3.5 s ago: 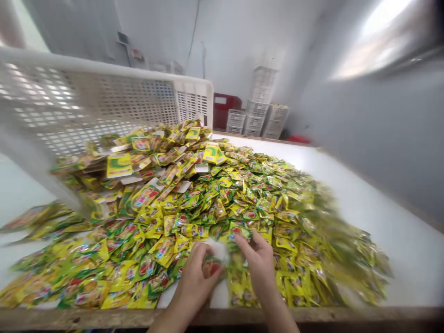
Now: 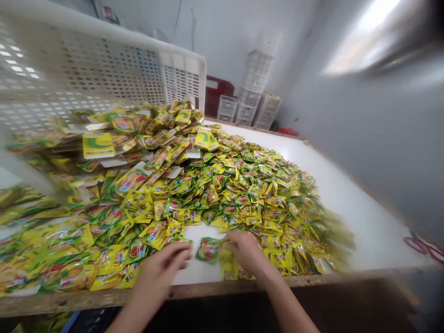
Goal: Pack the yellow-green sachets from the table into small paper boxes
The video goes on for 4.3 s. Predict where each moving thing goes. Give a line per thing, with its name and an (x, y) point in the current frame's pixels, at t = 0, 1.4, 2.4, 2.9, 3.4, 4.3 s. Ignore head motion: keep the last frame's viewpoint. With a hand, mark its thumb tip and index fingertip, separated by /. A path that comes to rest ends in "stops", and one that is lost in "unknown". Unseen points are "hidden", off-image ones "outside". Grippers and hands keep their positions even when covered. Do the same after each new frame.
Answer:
small yellow paper box: (133, 181) (133, 181) (129, 187) (170, 220) (214, 260) (210, 265)
bunch of yellow-green sachets: (210, 250) (213, 252) (227, 236) (236, 226) (223, 238) hidden
left hand: (189, 247)/(193, 242) (208, 252)/(212, 248) (133, 184)/(123, 174) (173, 212)/(176, 210) (216, 253)/(217, 250) (209, 256)/(217, 247)
right hand: (230, 245)/(224, 244) (216, 258)/(217, 249) unknown

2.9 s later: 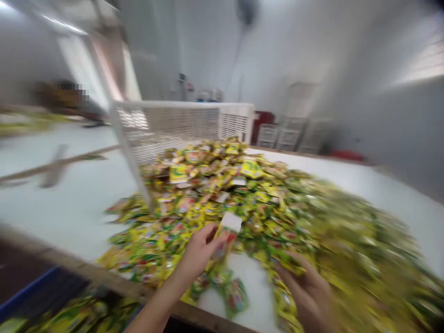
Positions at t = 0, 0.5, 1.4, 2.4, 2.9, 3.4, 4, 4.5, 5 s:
small yellow paper box: (225, 238) (263, 296) (261, 300) (263, 299) hidden hidden hidden hidden hidden
small yellow paper box: hidden (190, 201) (190, 201) (190, 201) (190, 201) (190, 201) (190, 201) (189, 199) (242, 272)
bunch of yellow-green sachets: (290, 263) (273, 274) hidden hidden hidden hidden hidden hidden hidden
bunch of yellow-green sachets: hidden hidden hidden hidden (292, 301) (286, 299) (234, 288) (248, 317) (257, 243)
left hand: (228, 231)/(229, 229) (266, 288)/(267, 286) (259, 288)/(266, 282) (263, 285)/(267, 283) unknown
right hand: (278, 266)/(278, 258) (275, 280)/(276, 281) (279, 296)/(276, 273) (269, 286)/(269, 283) (301, 306)/(293, 294) (300, 297)/(284, 278) (244, 291)/(237, 284) (262, 327)/(251, 319) (260, 245)/(260, 243)

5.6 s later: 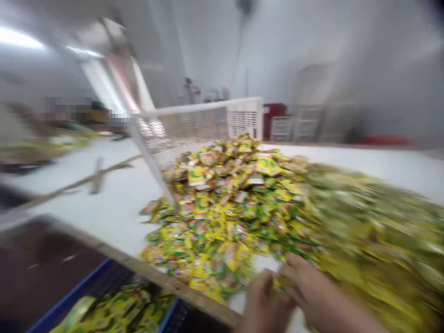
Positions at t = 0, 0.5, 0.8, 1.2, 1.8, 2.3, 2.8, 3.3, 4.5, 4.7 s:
small yellow paper box: (279, 291) (278, 294) (278, 296) (277, 298) (277, 299) (278, 299) (275, 300) hidden hidden hidden
bunch of yellow-green sachets: hidden hidden hidden hidden hidden hidden hidden (256, 282) (280, 307) (284, 312)

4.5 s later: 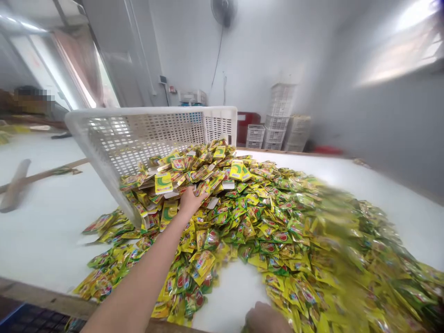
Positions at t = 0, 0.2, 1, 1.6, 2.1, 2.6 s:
small yellow paper box: (198, 191) (201, 198) (251, 295) (256, 305) (251, 307) (253, 316)
bunch of yellow-green sachets: (248, 318) (252, 322) (259, 278) hidden hidden hidden
left hand: (205, 193)/(198, 189) (205, 209)/(199, 194) (262, 299)/(256, 288) (248, 283)/(255, 282) (245, 288)/(248, 279) (252, 311)/(257, 304)

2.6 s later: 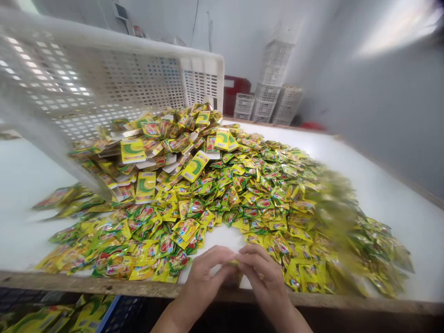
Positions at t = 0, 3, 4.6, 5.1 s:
small yellow paper box: (195, 166) (195, 166) (172, 156) (249, 266)
bunch of yellow-green sachets: hidden (253, 247) hidden (246, 232)
left hand: (232, 268)/(237, 262) (227, 249)/(224, 246) (196, 163)/(193, 163) (239, 246)/(239, 243)
right hand: (244, 266)/(236, 260) (247, 256)/(245, 240) unknown

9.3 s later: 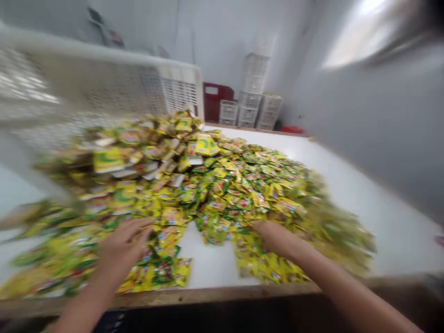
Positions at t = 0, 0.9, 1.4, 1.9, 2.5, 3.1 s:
small yellow paper box: hidden (140, 184) (220, 264) (212, 265) (218, 268) (217, 267)
bunch of yellow-green sachets: (255, 233) (268, 245) (248, 259) (227, 247) hidden hidden
left hand: (154, 225)/(156, 221) (146, 199)/(136, 190) (224, 253)/(228, 229) (215, 257)/(215, 241) (215, 263)/(220, 252) (214, 256)/(216, 245)
right hand: (266, 244)/(253, 236) (263, 243)/(265, 245) (244, 253)/(248, 254) (225, 253)/(222, 248) (230, 253)/(224, 252) (221, 256)/(220, 250)

